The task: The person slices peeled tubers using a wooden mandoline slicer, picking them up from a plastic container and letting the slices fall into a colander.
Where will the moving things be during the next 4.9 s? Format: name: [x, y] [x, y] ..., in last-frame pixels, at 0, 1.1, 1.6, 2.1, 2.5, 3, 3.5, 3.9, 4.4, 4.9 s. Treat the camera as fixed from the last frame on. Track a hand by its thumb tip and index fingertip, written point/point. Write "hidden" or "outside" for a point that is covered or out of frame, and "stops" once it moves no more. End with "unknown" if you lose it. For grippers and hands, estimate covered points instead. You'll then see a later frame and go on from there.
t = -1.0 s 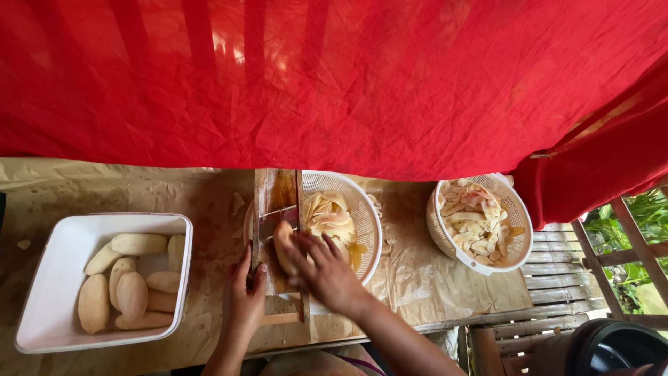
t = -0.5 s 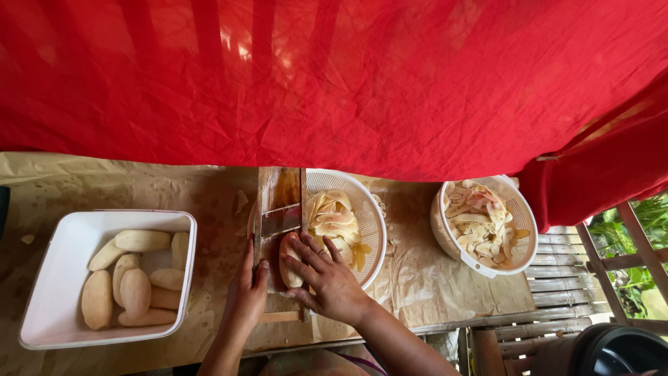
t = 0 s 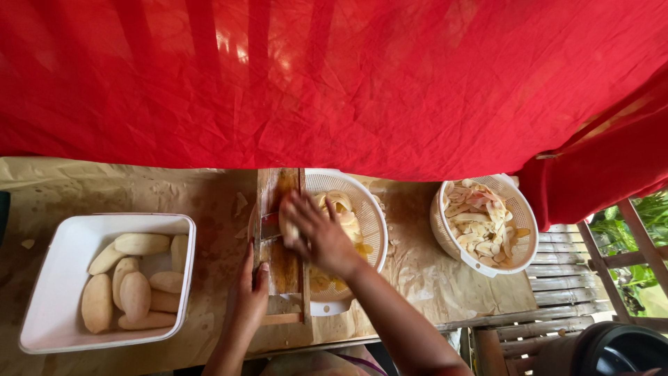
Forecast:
peeled tuber: [291, 219] [294, 195] [295, 205] [296, 243] [292, 260] [295, 212] [300, 195] [293, 265] [293, 268] [299, 207]
right hand: [287, 240]/[280, 203] [288, 209]/[288, 177] [291, 221]/[289, 187] [298, 263]/[290, 230] [291, 280]/[285, 244] [289, 228]/[291, 196] [293, 207]/[294, 178] [291, 290]/[285, 252] [288, 290]/[286, 254] [294, 223]/[290, 192]

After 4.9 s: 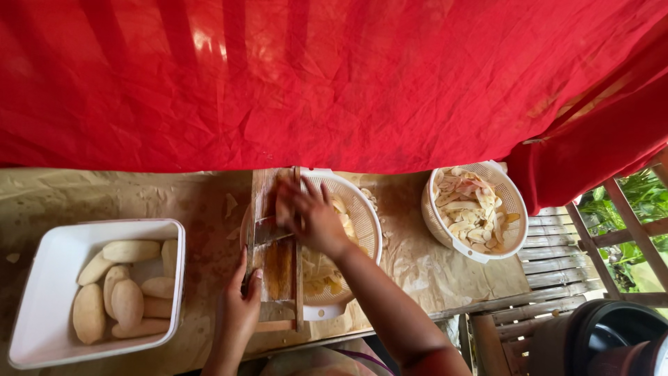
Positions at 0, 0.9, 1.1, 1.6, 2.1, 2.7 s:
peeled tuber: [286, 203] [284, 274] [287, 208] [286, 260] [283, 247] [286, 224]
right hand: [282, 219]/[277, 189] [281, 298]/[276, 261] [284, 222]/[278, 192] [288, 278]/[277, 243] [282, 268]/[274, 235] [285, 239]/[277, 211]

